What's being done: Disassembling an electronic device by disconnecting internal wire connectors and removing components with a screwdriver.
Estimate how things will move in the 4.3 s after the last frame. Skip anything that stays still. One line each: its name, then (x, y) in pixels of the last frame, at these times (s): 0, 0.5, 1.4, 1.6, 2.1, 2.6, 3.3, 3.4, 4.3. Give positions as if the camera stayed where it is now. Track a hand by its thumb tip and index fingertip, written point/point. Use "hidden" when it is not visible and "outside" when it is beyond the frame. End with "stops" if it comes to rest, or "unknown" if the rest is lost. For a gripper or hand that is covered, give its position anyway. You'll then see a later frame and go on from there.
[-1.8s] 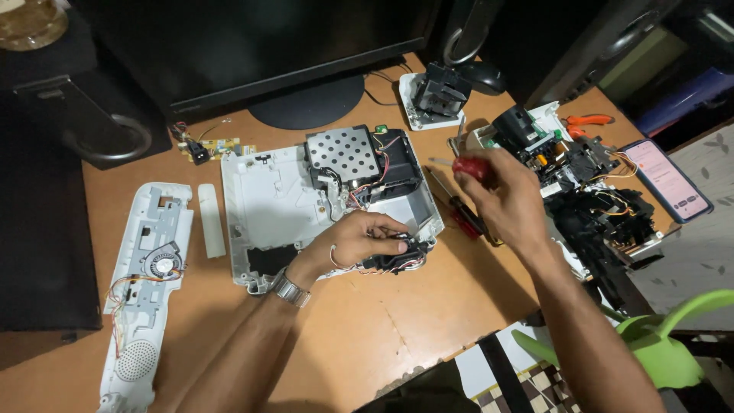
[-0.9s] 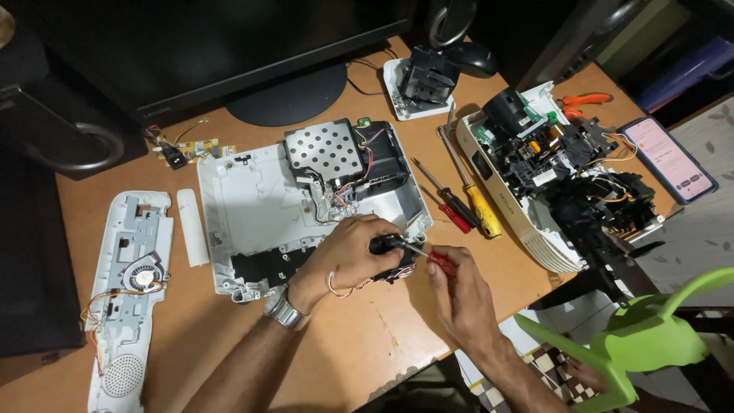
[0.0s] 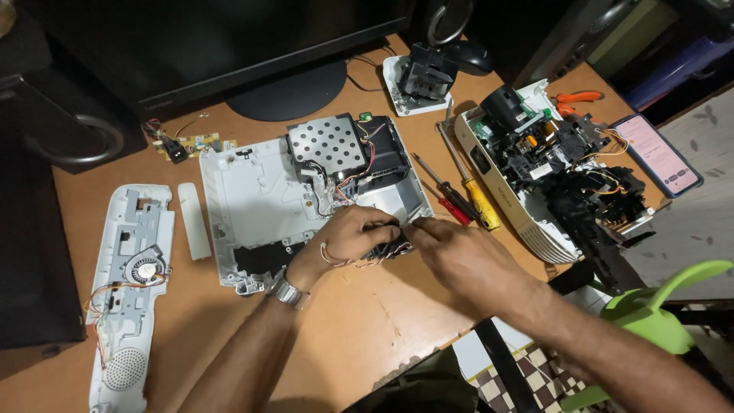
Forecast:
stubby red-handled screwdriver: hidden hidden (407, 238) (410, 237) (419, 235) (413, 236) hidden hidden (437, 165)
right hand: (429, 252)/(419, 247) (422, 232)/(420, 229) (421, 246)/(423, 247) (415, 238)/(414, 242) (417, 251)/(423, 225) (413, 239)/(420, 239) (410, 241)/(420, 240) (408, 235)/(424, 239) (429, 171)/(431, 160)

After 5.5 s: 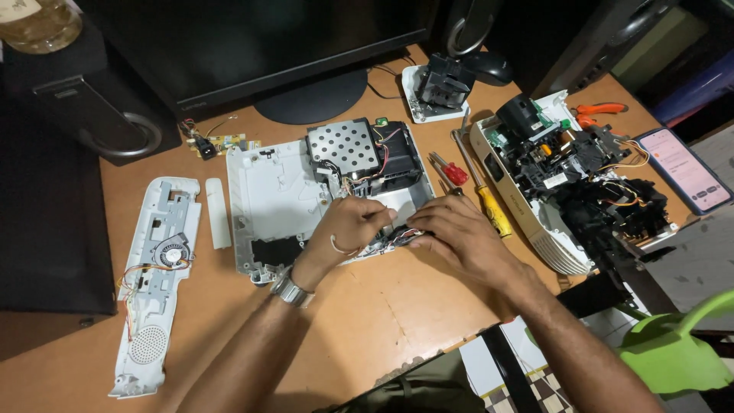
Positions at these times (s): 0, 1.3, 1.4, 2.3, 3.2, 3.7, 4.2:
left hand: (387, 216)/(390, 229) (372, 241)/(386, 222) (373, 243)/(387, 224) stops
right hand: (413, 244)/(410, 229) (410, 248)/(407, 231) (412, 249)/(408, 231) (431, 242)/(427, 225) (429, 239)/(426, 225) stops

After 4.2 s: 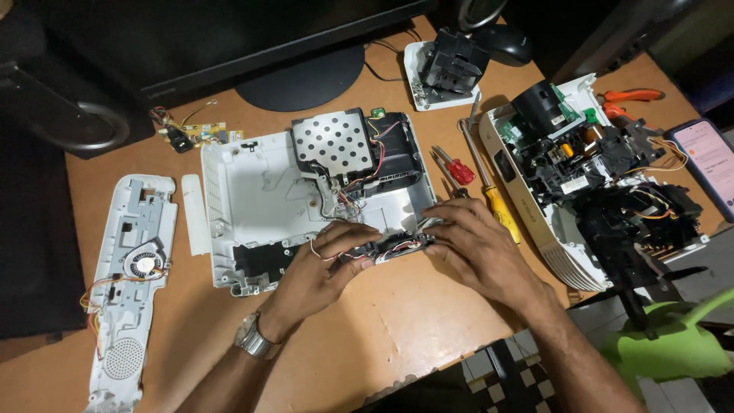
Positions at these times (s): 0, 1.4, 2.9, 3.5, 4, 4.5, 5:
small black blower fan with orange wires: (143, 262) (143, 262) (143, 262) (143, 262) (158, 274) (177, 289) (315, 285)
left hand: (370, 261)/(380, 237) (364, 262)/(374, 237) (300, 284)/(321, 274) (383, 318)/(399, 304) (274, 215)/(265, 184) (204, 296)/(156, 275) (322, 293)/(317, 267)
right hand: (426, 248)/(428, 235) (420, 250)/(424, 239) (715, 194)/(731, 205) (526, 310)/(532, 313) (449, 303)/(459, 302) (402, 275)/(408, 243) (399, 267)/(394, 246)

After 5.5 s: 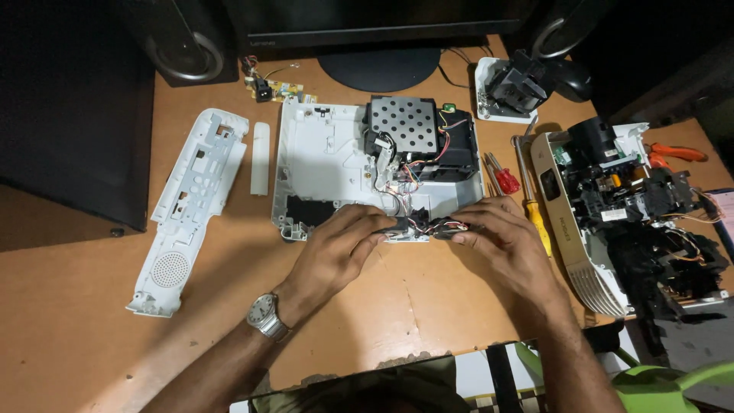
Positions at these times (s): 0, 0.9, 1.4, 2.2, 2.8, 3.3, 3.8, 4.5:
small black blower fan with orange wires: (392, 227) (390, 241) (404, 232) (401, 224) (405, 221) (407, 224) (402, 223) (401, 225)
left hand: (384, 234)/(395, 223) (377, 249)/(417, 210) (385, 234)/(424, 205) (390, 231)/(406, 198) (389, 228)/(403, 206) (401, 234)/(410, 212) stops

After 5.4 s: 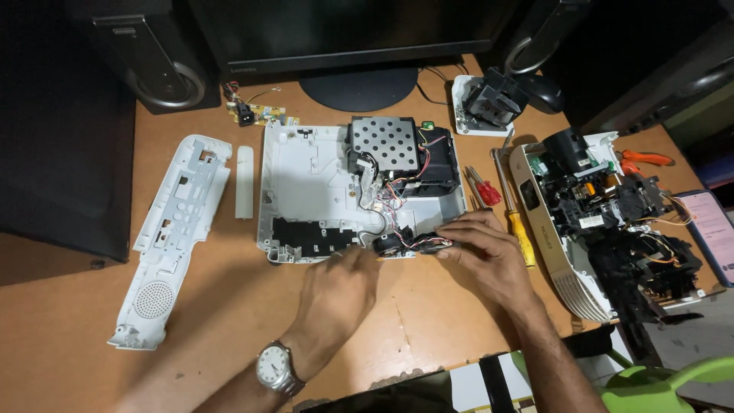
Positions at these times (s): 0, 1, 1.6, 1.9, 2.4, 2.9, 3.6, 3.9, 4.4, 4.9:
left hand: (369, 263)/(366, 272) (383, 250)/(389, 231) (380, 253)/(388, 236) (387, 262)/(389, 234) (377, 253)/(390, 233) (384, 251)/(387, 234) (362, 250)/(366, 235) (381, 252)/(389, 234) (406, 259)/(401, 249) (440, 245)/(443, 233)
right hand: (441, 260)/(440, 234) (439, 256)/(440, 236) (436, 259)/(434, 239) (437, 259)/(435, 239) (438, 260)/(436, 241) (439, 262)/(435, 244) (443, 256)/(433, 241) (442, 254)/(434, 240) (475, 233)/(464, 220) (457, 242)/(458, 219)

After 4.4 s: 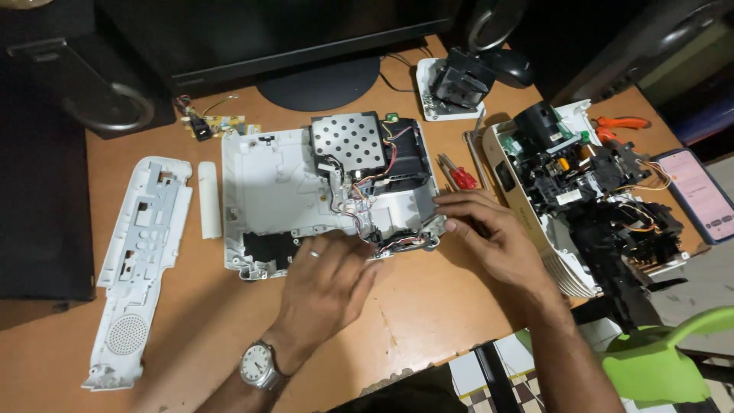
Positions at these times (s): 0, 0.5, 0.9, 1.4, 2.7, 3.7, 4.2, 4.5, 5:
left hand: (378, 264)/(370, 254) (413, 243)/(416, 230) (413, 242)/(414, 230) (418, 243)/(415, 232) (418, 258)/(417, 229) (375, 251)/(367, 234) stops
right hand: (447, 227)/(436, 214) (432, 237)/(430, 213) (430, 237)/(428, 213) (434, 234)/(429, 213) (431, 244)/(427, 214) (414, 248)/(428, 215) (432, 253)/(436, 213) (440, 238)/(437, 216) (438, 243)/(439, 216)

